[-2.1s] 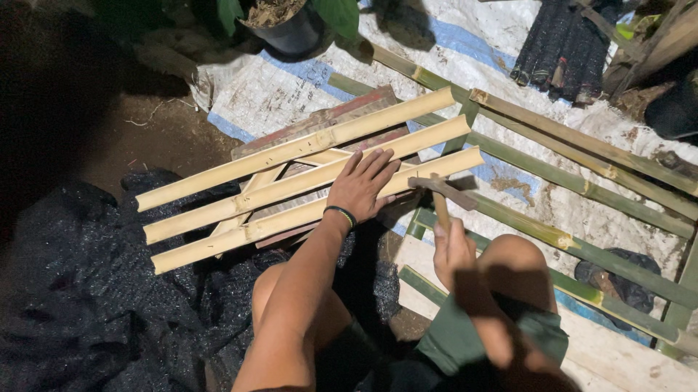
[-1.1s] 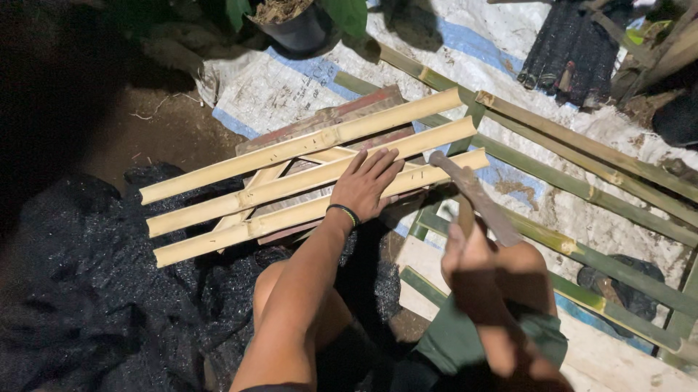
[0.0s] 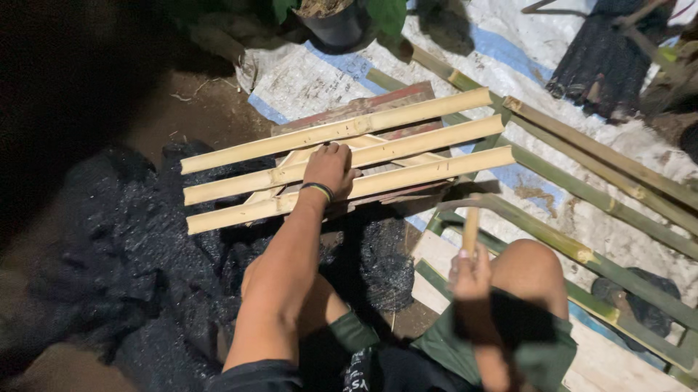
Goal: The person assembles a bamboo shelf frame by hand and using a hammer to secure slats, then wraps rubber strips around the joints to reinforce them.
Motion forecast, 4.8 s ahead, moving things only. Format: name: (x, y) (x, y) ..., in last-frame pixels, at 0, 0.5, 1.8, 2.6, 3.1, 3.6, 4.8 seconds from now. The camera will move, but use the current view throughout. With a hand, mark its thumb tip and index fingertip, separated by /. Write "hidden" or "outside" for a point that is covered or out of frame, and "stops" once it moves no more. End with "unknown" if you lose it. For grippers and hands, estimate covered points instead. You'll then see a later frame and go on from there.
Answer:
wooden-handled hammer: (472, 224) (449, 208) (455, 191) (427, 153) (413, 179) (459, 145) (423, 144)
left hand: (355, 172)/(344, 157) (374, 178)/(363, 162) (383, 162)/(384, 134) (383, 161)/(385, 135) (383, 160)/(385, 134) (385, 161)/(385, 134) (389, 171)/(385, 137)
right hand: (462, 253)/(465, 241) (445, 237)/(459, 211) (439, 195)/(439, 178) (437, 174)/(436, 143) (416, 200)/(417, 177) (453, 176)/(469, 149) (434, 165)/(429, 136)

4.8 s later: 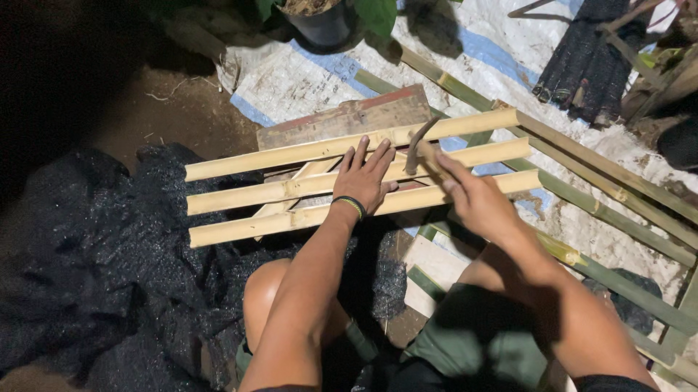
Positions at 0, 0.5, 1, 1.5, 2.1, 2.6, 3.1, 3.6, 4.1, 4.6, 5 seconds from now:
wooden-handled hammer: (435, 162) (433, 158) (421, 177) (430, 176) (341, 192) (344, 207) (314, 202) (323, 189) (334, 181) (312, 196) (310, 197)
left hand: (396, 186)/(391, 151) (395, 187)/(391, 151) (394, 181)/(391, 146) (284, 183)/(281, 164) (285, 198)/(284, 181) stops
right hand: (447, 184)/(441, 154) (436, 191)/(428, 159) (434, 192)/(426, 160) (428, 201)/(434, 173) (347, 225)/(345, 197) (349, 225)/(340, 204) (336, 226)/(318, 199) (344, 221)/(327, 194) (332, 211)/(324, 188) (325, 213)/(316, 187) (326, 216)/(320, 192)

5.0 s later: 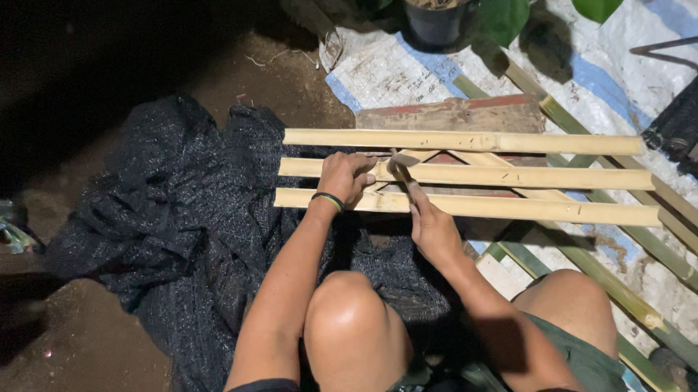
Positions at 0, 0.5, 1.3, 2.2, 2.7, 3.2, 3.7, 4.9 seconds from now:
three-slat bamboo panel with diagonal braces: (464, 175) (464, 163) (475, 168) (520, 164) (522, 161) (522, 161) (522, 163) (528, 157)
wooden-handled hammer: (408, 182) (461, 183) (537, 257) (516, 212) (490, 212) (412, 215) (423, 197) (428, 213)
left hand: (373, 178)/(374, 163) (358, 167)/(362, 145) (344, 209)/(342, 185) (378, 211)/(385, 189) stops
right hand: (418, 204)/(420, 178) (463, 214)/(471, 187) (527, 290)/(544, 266) (481, 243)/(501, 219) (460, 237)/(476, 218) (426, 239)/(426, 207) (438, 233)/(430, 199) (432, 240)/(428, 212)

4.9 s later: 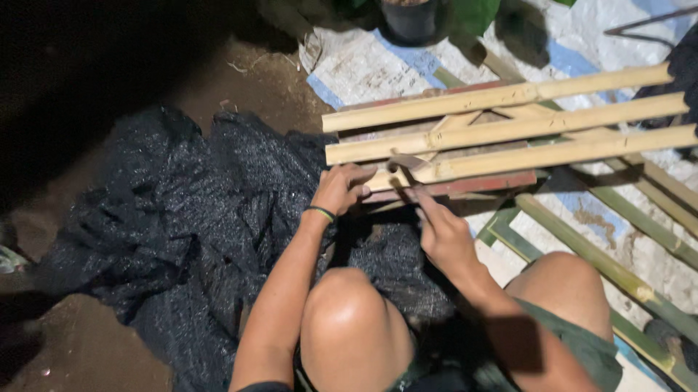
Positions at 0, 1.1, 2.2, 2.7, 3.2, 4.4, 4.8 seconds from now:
three-slat bamboo panel with diagonal braces: (505, 131) (480, 156) (474, 154) (473, 157) (473, 153) stops
wooden-handled hammer: (413, 185) (534, 249) (446, 132) (459, 115) (477, 123) (455, 122) (454, 111)
left hand: (365, 191)/(373, 171) (377, 212)/(376, 185) (410, 138)/(411, 122) stops
right hand: (419, 212)/(414, 184) (518, 277)/(529, 260) (463, 150)/(471, 145) (471, 143)/(480, 139) (471, 144)/(478, 133) (464, 133)/(475, 136) (466, 132)/(475, 137)

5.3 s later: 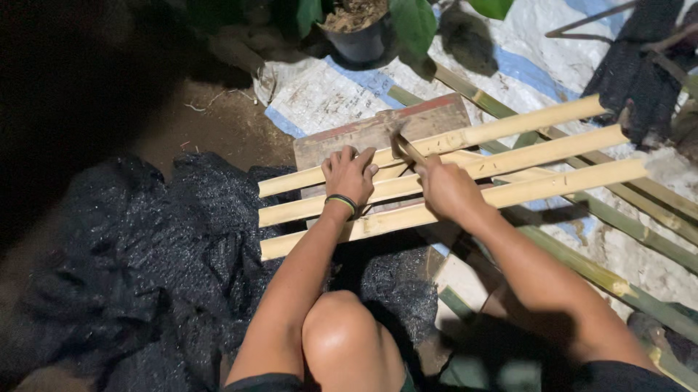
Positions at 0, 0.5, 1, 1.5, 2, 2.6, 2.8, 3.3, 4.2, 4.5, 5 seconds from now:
three-slat bamboo panel with diagonal braces: (442, 176) (443, 174) (435, 177) (433, 177) (420, 178) stops
wooden-handled hammer: (410, 150) (461, 129) (479, 125) (413, 153) (515, 177) (469, 158) (436, 143) (493, 118) (509, 121) (463, 143) (449, 136)
left hand: (374, 169)/(373, 153) (372, 167)/(373, 150) (372, 164)/(373, 147) (372, 165)/(373, 149) (385, 157)/(384, 140) (400, 161)/(403, 141) stops
right hand: (421, 164)/(433, 167) (457, 157)/(460, 165) (456, 163)/(459, 151) (420, 165)/(429, 167) (500, 203)/(493, 198) (460, 176)/(468, 163) (450, 168)/(457, 164) (476, 153)/(478, 155) (480, 160)/(479, 167) (458, 165)/(461, 176) (441, 167)/(452, 170)

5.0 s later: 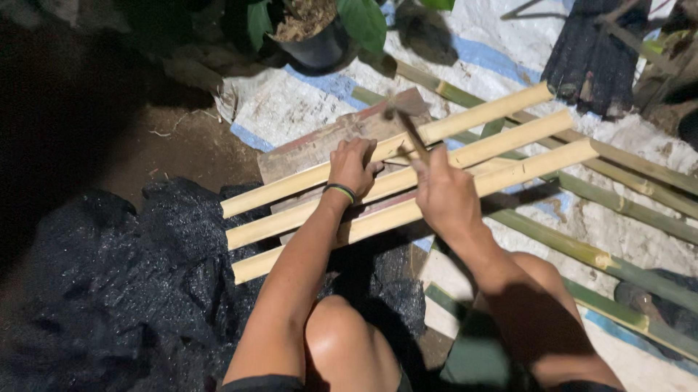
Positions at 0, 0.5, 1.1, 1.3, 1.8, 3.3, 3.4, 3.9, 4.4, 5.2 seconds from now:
three-slat bamboo panel with diagonal braces: (398, 180) (399, 180) (399, 182) (400, 178) (401, 177) (402, 185) (404, 188) (425, 191) (623, 212) (674, 262)
wooden-handled hammer: (414, 137) (403, 156) (428, 149) (417, 162) (427, 140) (466, 285) (462, 289) (489, 327) (489, 327) hidden
left hand: (379, 165)/(374, 146) (380, 167)/(374, 147) (379, 166)/(376, 147) (380, 164)/(376, 145) (381, 163)/(376, 144) (388, 169)/(378, 147) (392, 170)/(382, 149) (433, 178)/(437, 160) (604, 255)/(628, 249) (539, 231)/(535, 221)
right hand: (413, 168)/(426, 169) (418, 167)/(430, 164) (440, 172)/(453, 169) (436, 173)/(445, 171) (437, 163)/(449, 164) (476, 304)/(483, 310) (471, 306)/(481, 309) (507, 263)/(501, 251) (662, 255)/(636, 237) outside

